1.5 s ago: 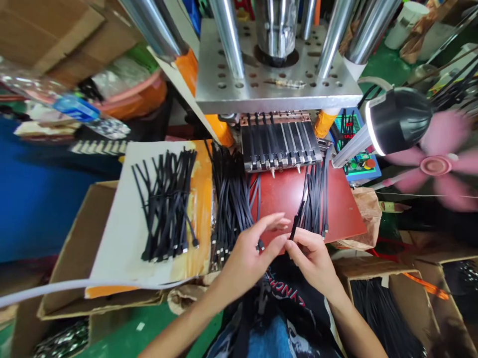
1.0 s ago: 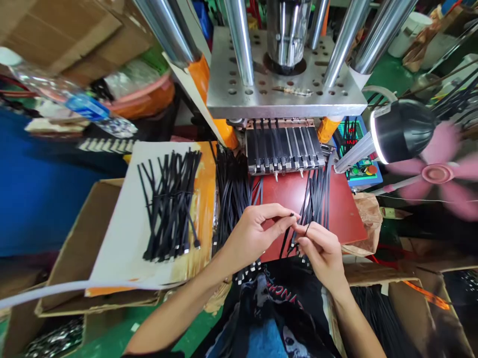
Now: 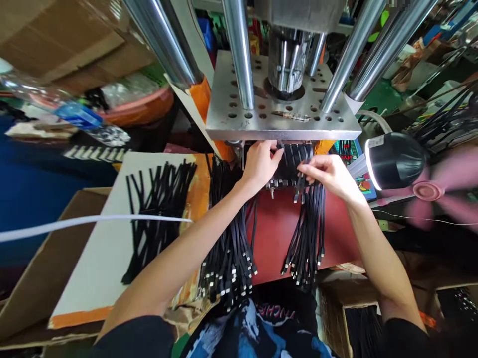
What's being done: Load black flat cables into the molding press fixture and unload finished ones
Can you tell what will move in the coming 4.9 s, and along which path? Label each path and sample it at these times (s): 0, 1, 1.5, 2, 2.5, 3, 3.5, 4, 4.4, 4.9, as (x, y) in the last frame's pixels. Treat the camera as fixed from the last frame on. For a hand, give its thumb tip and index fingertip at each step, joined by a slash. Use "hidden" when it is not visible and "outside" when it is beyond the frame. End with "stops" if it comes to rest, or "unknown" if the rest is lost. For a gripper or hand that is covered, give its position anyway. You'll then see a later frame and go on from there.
pair of black flat cables: (300, 171) (291, 159) (289, 168) (290, 160) (290, 160) (290, 160) (290, 160) (290, 160) (290, 160) hidden
pair of black flat cables: hidden hidden hidden hidden (273, 256) (305, 301) (296, 258) (300, 246) (290, 221) (310, 162)
left hand: (281, 150)/(281, 151) (296, 197)/(298, 175) (290, 144)/(288, 138) (220, 294)/(233, 283) (289, 278)/(296, 285) (318, 303)/(324, 327) (303, 245)/(304, 251) (311, 242)/(304, 247) (301, 177)/(295, 187) (299, 178)/(307, 164)
right hand: (297, 166)/(309, 179) (305, 166)/(291, 165) (296, 135)/(291, 133) (261, 267)/(259, 263) (313, 293)/(312, 290) (315, 322)/(307, 304) (292, 265)/(289, 276) (296, 252)/(291, 259) (282, 258)/(296, 272) (301, 152)/(307, 161)

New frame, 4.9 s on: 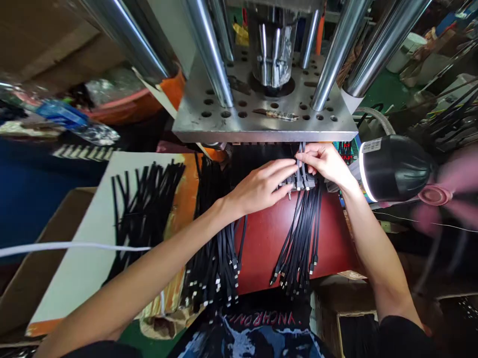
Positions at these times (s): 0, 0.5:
left hand: (291, 183)/(300, 168) (299, 200)/(305, 182)
right hand: (292, 155)/(300, 164) (294, 146)/(298, 154)

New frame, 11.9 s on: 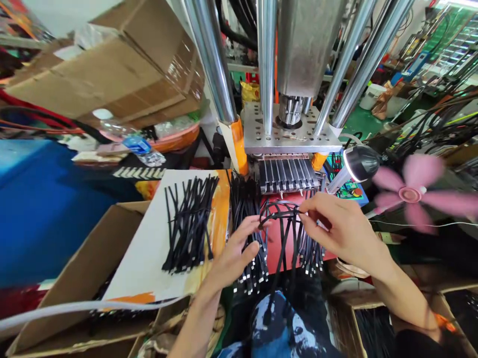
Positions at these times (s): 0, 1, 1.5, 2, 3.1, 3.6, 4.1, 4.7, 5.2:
bunch of molded black cables joined by a runner: (288, 239) (296, 279) (242, 237) (192, 219) stops
pair of black flat cables: hidden hidden hidden hidden (302, 249) (308, 257) (289, 236) (271, 219) (273, 176)
left hand: (255, 241)/(266, 223) (312, 286)/(308, 302) (219, 280)/(224, 277) unknown
right hand: (302, 215)/(298, 219) (383, 281)/(375, 279) (226, 224)/(229, 233) (263, 248)/(265, 243) (322, 268)/(322, 289) (314, 266)/(305, 265) (293, 241)/(285, 242) (270, 251)/(279, 261) (267, 174)/(275, 182)

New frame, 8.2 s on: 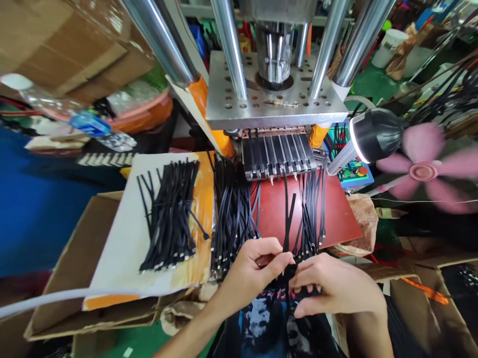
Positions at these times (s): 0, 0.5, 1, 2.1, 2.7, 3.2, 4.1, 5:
pair of black flat cables: (288, 234) (295, 229) (289, 237) (274, 157) (275, 155) (274, 155) (269, 152) (269, 152)
left hand: (294, 252)/(289, 270) (299, 237)/(295, 228) (298, 223)/(297, 230) (258, 151)/(255, 134) (271, 182)/(276, 168) (279, 175)/(276, 157) (253, 212)/(246, 222) (284, 263)/(276, 286)
right hand: (288, 314)/(292, 305) (285, 233)/(292, 250) (293, 241)/(284, 237) (263, 148)/(274, 160) (261, 143)/(271, 149) (285, 158)/(274, 153) (306, 212)/(308, 219) (281, 283)/(288, 280)

